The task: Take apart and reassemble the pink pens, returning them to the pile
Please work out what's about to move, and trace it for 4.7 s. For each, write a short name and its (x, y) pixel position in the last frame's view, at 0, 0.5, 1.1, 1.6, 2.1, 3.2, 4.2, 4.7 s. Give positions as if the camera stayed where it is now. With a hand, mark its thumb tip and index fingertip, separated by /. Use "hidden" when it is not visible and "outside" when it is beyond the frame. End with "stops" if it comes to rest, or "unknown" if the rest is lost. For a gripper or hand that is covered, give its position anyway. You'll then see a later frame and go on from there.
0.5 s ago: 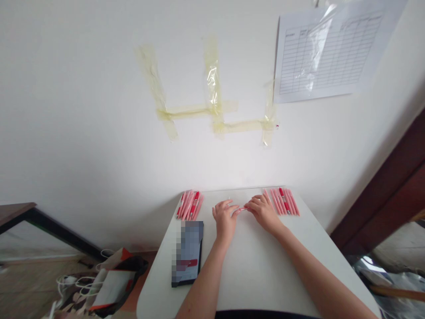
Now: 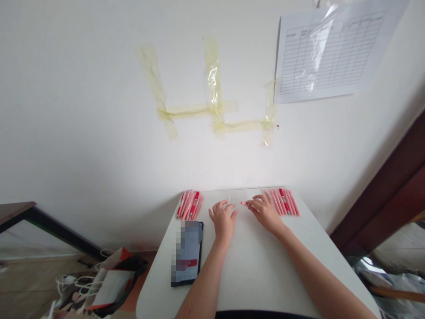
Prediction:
left hand: (235, 213)/(235, 207) (227, 210)/(225, 210) (226, 209)/(226, 212) (228, 212)/(229, 210) (229, 211)/(231, 209) (234, 212)/(237, 210) stops
right hand: (250, 207)/(245, 204) (250, 206)/(246, 203) (251, 206)/(247, 203) (255, 202)/(251, 200) (256, 202)/(253, 200) (253, 204)/(247, 204) stops

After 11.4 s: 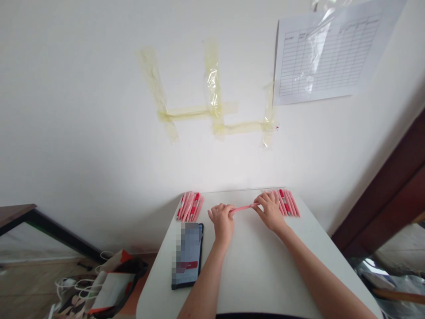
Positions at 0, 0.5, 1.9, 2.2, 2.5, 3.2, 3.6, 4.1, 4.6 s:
pink pen: (244, 207) (245, 207) (267, 209) (267, 208) (266, 208) (265, 208) (263, 202) (269, 195) (267, 201)
left hand: (230, 212)/(236, 210) (230, 211)/(236, 210) (238, 218)/(236, 210) stops
right hand: (252, 204)/(254, 206) (253, 203)/(254, 206) (273, 190)/(276, 200) (276, 189)/(277, 201) (274, 190)/(276, 202) (272, 189)/(265, 196) (265, 196)/(264, 191) (267, 193)/(267, 190) (268, 198)/(264, 197)

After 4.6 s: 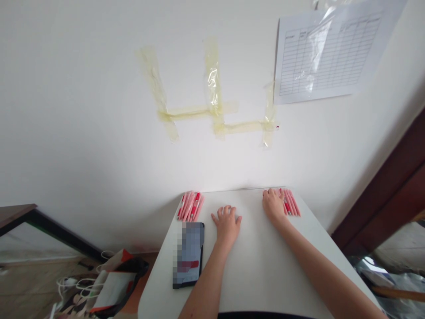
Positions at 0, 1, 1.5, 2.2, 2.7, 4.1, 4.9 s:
pink pen: (199, 209) (199, 209) (199, 209) (199, 208) (210, 202) (242, 212) (242, 211)
left hand: (239, 218)/(237, 210) (239, 218)/(237, 210) (238, 218)/(237, 210) (202, 201)/(202, 198) (210, 203)/(212, 203) (233, 217)/(235, 214) (229, 215)/(233, 216)
right hand: (269, 197)/(264, 197) (260, 200)/(256, 195) (248, 210)/(243, 204) (248, 210)/(243, 204) (248, 211)/(243, 205) (253, 210)/(248, 207) (253, 208)/(250, 208)

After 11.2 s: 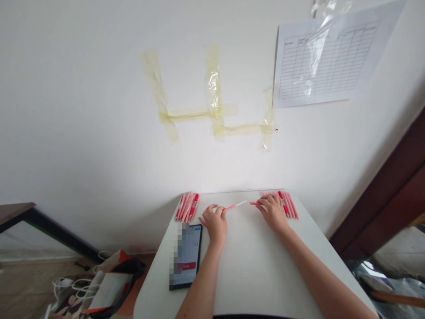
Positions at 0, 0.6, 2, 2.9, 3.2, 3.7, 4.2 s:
pink pen: (256, 204) (256, 204) (251, 210) (246, 216) (247, 214) (250, 210) (250, 210)
left hand: (223, 212)/(225, 210) (223, 214)/(222, 216) (237, 219)/(238, 215) (239, 220)/(240, 220) (238, 219)/(240, 219) (236, 217)/(237, 217) (232, 214)/(233, 216)
right hand: (258, 205)/(257, 203) (257, 205)/(257, 203) (253, 210)/(250, 207) (251, 211)/(247, 212) (253, 211)/(249, 211) (253, 209)/(250, 208) (253, 209)/(251, 208)

